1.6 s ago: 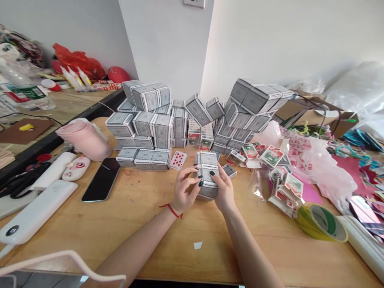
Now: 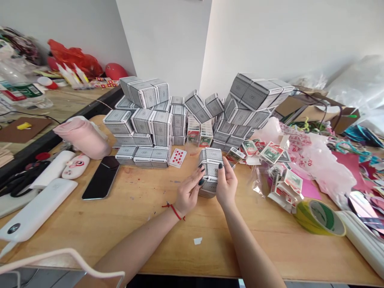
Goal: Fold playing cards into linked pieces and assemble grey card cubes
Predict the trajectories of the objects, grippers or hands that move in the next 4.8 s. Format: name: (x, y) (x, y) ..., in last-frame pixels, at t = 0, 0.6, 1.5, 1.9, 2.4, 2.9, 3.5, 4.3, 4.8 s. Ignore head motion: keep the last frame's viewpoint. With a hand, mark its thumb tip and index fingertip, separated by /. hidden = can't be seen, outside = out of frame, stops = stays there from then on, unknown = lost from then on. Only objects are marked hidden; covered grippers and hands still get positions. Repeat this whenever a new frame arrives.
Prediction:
grey L-shaped playing-card box assembly: (210, 170) (214, 168) (207, 160) (208, 160) (207, 160) (206, 161) (196, 167) (202, 181) (196, 170)
left hand: (199, 185)/(205, 173) (211, 193)/(201, 173) (198, 180)/(203, 167) (199, 179)/(203, 164) (197, 177)/(200, 162) (198, 177)/(201, 163) (187, 175)/(191, 163) (190, 182)/(193, 170) (188, 168)/(183, 154)
right hand: (221, 167)/(224, 156) (215, 171)/(211, 164) (205, 174)/(216, 156) (205, 174)/(210, 162) (204, 173)/(208, 162) (203, 174)/(208, 167) (213, 168)/(207, 185) (220, 164)/(212, 165) (201, 180)/(206, 161)

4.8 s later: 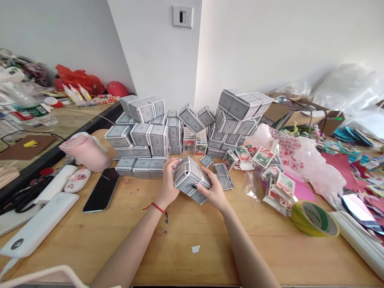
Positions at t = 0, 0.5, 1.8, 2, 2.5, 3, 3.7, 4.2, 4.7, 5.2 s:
grey L-shaped playing-card box assembly: (191, 178) (186, 178) (187, 177) (186, 177) (190, 178) (188, 178) (186, 176) (186, 174) (187, 174) (183, 172)
left hand: (184, 177)/(179, 164) (176, 172)/(178, 164) (178, 174)/(179, 167) (177, 175)/(176, 164) (179, 179)/(184, 168) (184, 187)/(182, 168) (181, 182)/(177, 164) (180, 179)/(173, 164) (178, 179)/(172, 163) (176, 178)/(168, 162)
right hand: (196, 188)/(201, 169) (191, 190)/(201, 165) (183, 189)/(186, 171) (180, 193)/(184, 173) (184, 192)/(189, 173) (183, 195)/(188, 175) (189, 195)/(195, 170) (192, 190)/(198, 174) (202, 184)/(207, 167) (194, 187)/(194, 181)

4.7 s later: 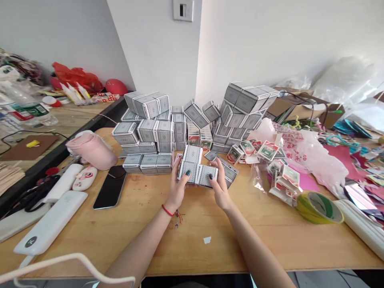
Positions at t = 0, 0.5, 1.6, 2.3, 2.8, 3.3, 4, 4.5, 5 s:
left hand: (188, 172)/(179, 158) (185, 172)/(175, 157) (206, 194)/(190, 165) (200, 187)/(199, 169) (201, 188)/(203, 170) (202, 189)/(205, 172) (195, 175)/(195, 174) (194, 174)/(189, 167) (205, 186)/(191, 165)
right hand: (211, 177)/(215, 161) (204, 180)/(203, 174) (205, 186)/(206, 164) (206, 185)/(207, 163) (206, 181)/(209, 166) (209, 176)/(211, 168) (201, 182)/(207, 173) (200, 181)/(206, 167) (203, 176)/(208, 166)

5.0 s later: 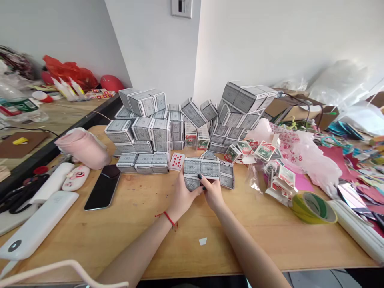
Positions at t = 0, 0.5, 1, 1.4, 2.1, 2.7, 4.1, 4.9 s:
grey L-shaped playing-card box assembly: (198, 171) (199, 171) (194, 169) (195, 169) (200, 171) (201, 171) (195, 180) (195, 180)
left hand: (202, 186)/(188, 165) (203, 187)/(189, 166) (198, 182)/(183, 164) (198, 183)/(184, 164) (200, 188)/(186, 166) (199, 188)/(186, 166) (188, 186)/(188, 172) (190, 181)/(191, 174)
right hand: (200, 177)/(205, 166) (200, 176)/(203, 165) (209, 172)/(212, 164) (212, 172)/(213, 161) (218, 170)/(218, 165) (220, 171)/(220, 168) (210, 185)/(207, 177) (200, 184)/(202, 180)

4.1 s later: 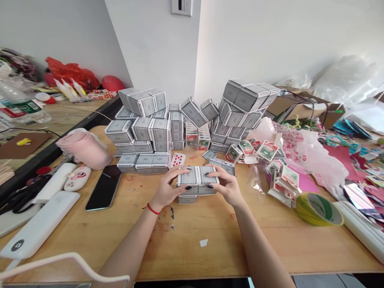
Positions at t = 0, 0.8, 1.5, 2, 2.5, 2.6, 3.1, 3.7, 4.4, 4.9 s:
grey L-shaped playing-card box assembly: (196, 181) (196, 181) (195, 175) (193, 172) (196, 173) (199, 170) (197, 163) (200, 164) (196, 184) (197, 186)
left hand: (189, 186)/(188, 173) (190, 181)/(192, 175) (191, 174)/(187, 164) (191, 176)/(189, 166) (191, 173)/(189, 163) (193, 176)/(193, 166) (189, 171)/(191, 169) (192, 177)/(190, 166) (177, 168)/(182, 169) (179, 176)/(182, 174)
right hand: (211, 186)/(208, 178) (201, 185)/(203, 180) (201, 178)/(204, 168) (208, 172)/(207, 165) (200, 179)/(203, 166) (203, 176)/(205, 165) (199, 180)/(202, 166) (196, 183)/(195, 172) (206, 175)/(202, 166) (202, 177)/(201, 172)

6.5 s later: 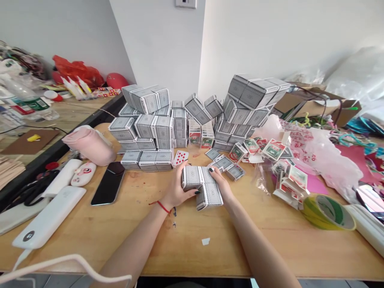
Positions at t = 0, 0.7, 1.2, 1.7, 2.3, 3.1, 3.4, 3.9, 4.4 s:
grey L-shaped playing-card box assembly: (202, 183) (201, 184) (196, 183) (196, 186) (197, 185) (195, 194) stops
left hand: (197, 190)/(187, 162) (187, 175)/(184, 166) (178, 166)/(184, 167) unknown
right hand: (210, 171)/(208, 170) (206, 181)/(205, 166) (214, 182)/(205, 163) (221, 169)/(208, 176) (213, 174)/(209, 167) (206, 183)/(208, 184) (204, 184)/(206, 182) (199, 179)/(198, 177) (197, 176)/(197, 175)

